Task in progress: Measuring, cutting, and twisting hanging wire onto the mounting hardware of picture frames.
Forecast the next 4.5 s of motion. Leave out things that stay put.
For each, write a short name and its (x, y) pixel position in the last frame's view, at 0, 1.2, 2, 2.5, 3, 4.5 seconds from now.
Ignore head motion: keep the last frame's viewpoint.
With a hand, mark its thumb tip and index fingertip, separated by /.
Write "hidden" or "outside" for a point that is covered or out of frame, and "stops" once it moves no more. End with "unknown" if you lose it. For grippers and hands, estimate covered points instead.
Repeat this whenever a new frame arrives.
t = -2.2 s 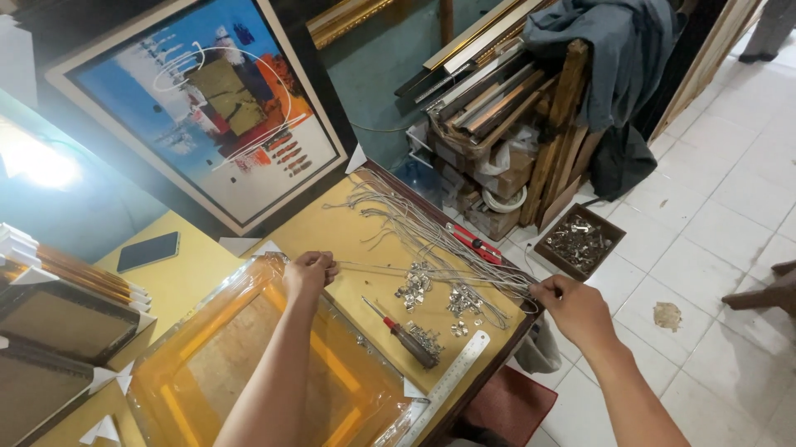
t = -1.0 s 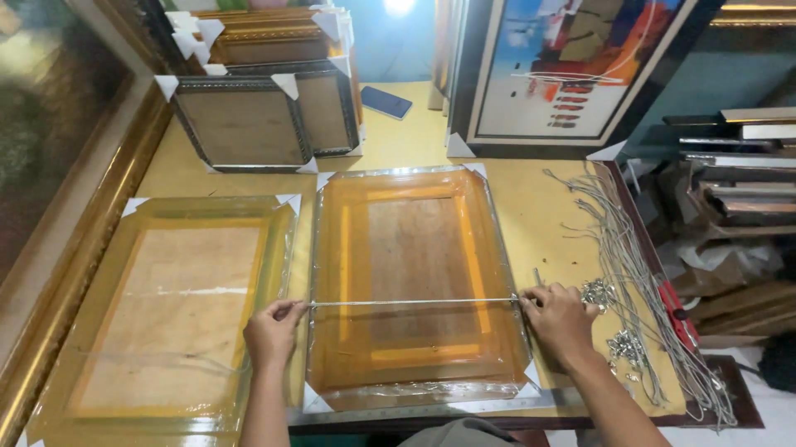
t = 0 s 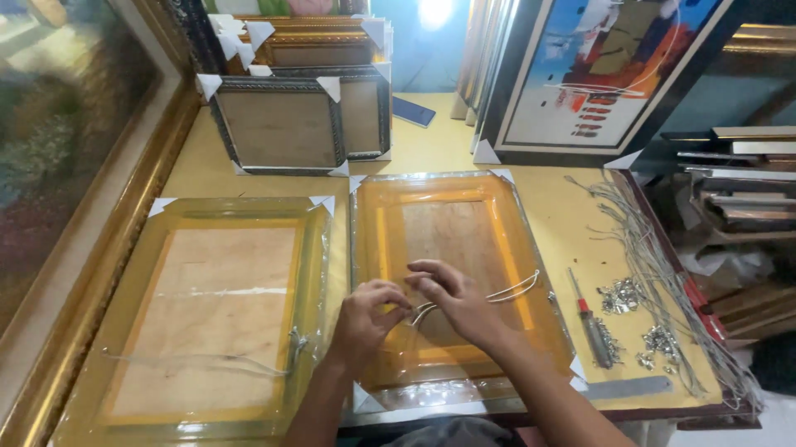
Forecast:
gray doubled hanging cord: (488, 298) (479, 286) (702, 285) (689, 292) hidden hidden
left hand: (413, 309)/(411, 307) (412, 299)/(404, 315) (644, 186)/(639, 195) (637, 236)/(629, 234) (726, 290)/(729, 289) (771, 223)/(771, 222)
right hand: (419, 282)/(409, 269) (422, 305)/(430, 317) (773, 369)/(767, 364) (755, 354)/(745, 348) (770, 358)/(762, 353) outside

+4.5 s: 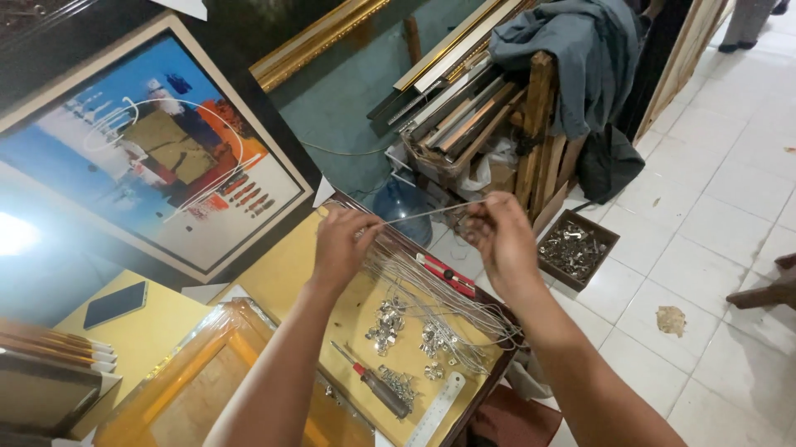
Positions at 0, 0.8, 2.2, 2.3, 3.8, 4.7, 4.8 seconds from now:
gray doubled hanging cord: (432, 212) (457, 234) (363, 126) (374, 115) outside outside outside
left hand: (380, 227)/(382, 224) (341, 232)/(343, 226) (340, 169)/(357, 180) (321, 180)/(335, 190) outside outside outside
right hand: (492, 201)/(486, 199) (594, 196)/(587, 199) (451, 47)/(440, 68) (492, 21)/(485, 43) (302, 417)/(309, 411) (311, 407)/(299, 401) (303, 406)/(299, 397)

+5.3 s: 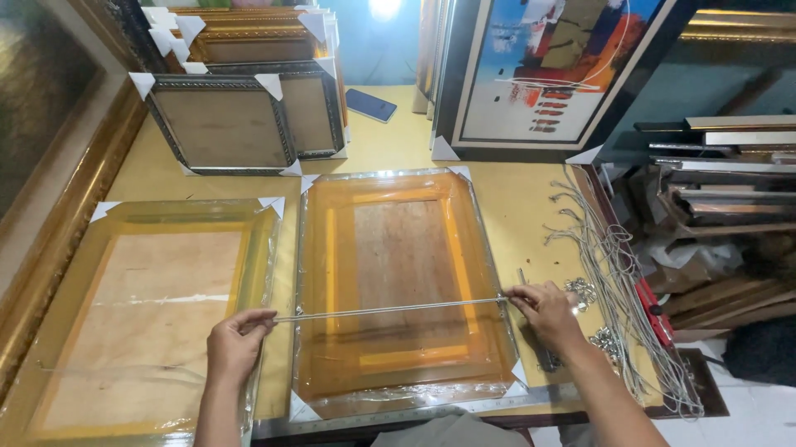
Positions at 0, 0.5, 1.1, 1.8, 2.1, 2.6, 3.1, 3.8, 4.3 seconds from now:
gray doubled hanging cord: (392, 309) (391, 310) (393, 317) (389, 319) (386, 319) (375, 321) (366, 325) (366, 327) (373, 325)
left hand: (272, 325)/(275, 313) (272, 327)/(280, 311) (302, 314)/(308, 302) (297, 316)/(295, 323) (299, 316)/(295, 318) (287, 318)/(290, 310) (283, 323)/(288, 317) (283, 322)/(284, 319) (284, 320)/(279, 315)
right hand: (513, 301)/(507, 292) (503, 287)/(502, 276) (317, 315)/(318, 307) (307, 317)/(306, 312) (304, 320)/(300, 317) (296, 322)/(290, 316) (289, 325)/(287, 322) (287, 327)/(286, 321) (295, 319)/(299, 319)

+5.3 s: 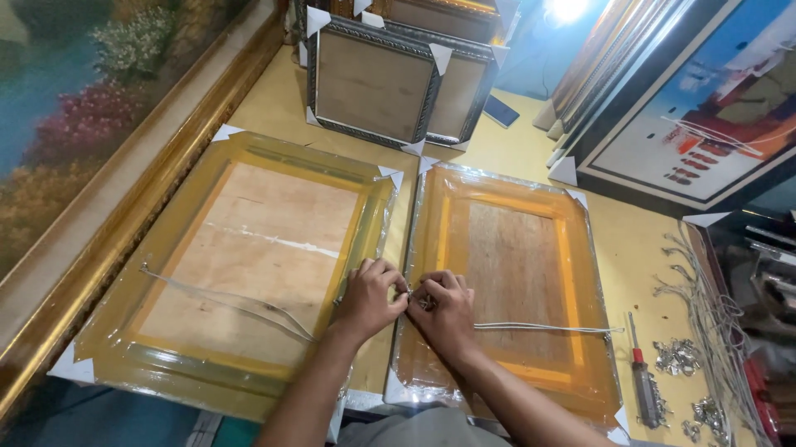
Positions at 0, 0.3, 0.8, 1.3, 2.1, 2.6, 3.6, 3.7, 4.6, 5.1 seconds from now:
left hand: (404, 296)/(401, 294) (404, 292)/(401, 292) (403, 291)/(400, 290) (400, 295)/(402, 293) (402, 288)/(402, 288) (400, 279)/(402, 276) (409, 294)/(415, 290) (408, 298)/(413, 289) (406, 296)/(408, 293) (405, 292)/(402, 293)

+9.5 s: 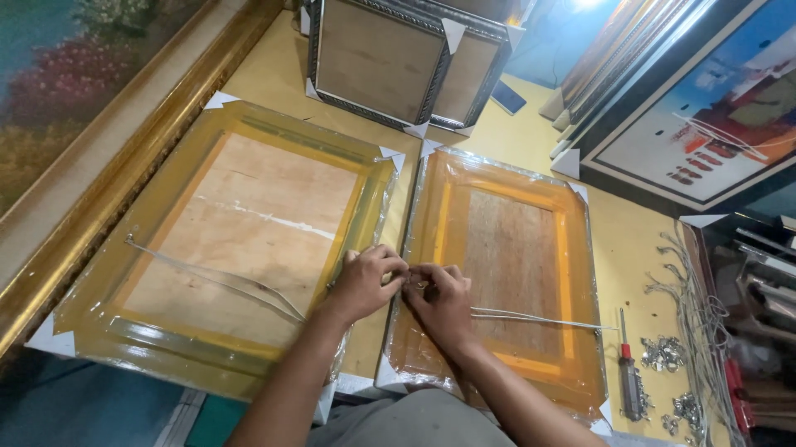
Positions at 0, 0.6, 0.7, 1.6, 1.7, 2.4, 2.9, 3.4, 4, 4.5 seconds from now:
left hand: (404, 278)/(409, 274) (406, 279)/(408, 277) (406, 273)/(406, 276) (401, 279)/(400, 276) (402, 279)/(401, 275) (401, 277)/(398, 278) (401, 278)/(397, 280) (403, 276)/(400, 277) (399, 274)/(403, 273) (392, 280)/(392, 283)
right hand: (405, 289)/(409, 277) (410, 284)/(413, 277) (409, 280)/(417, 273) (409, 288)/(417, 291) (408, 287)/(418, 291) (410, 286)/(415, 288) (409, 285)/(415, 287) (407, 285)/(413, 287) (406, 285)/(412, 283) (422, 277)/(425, 272)

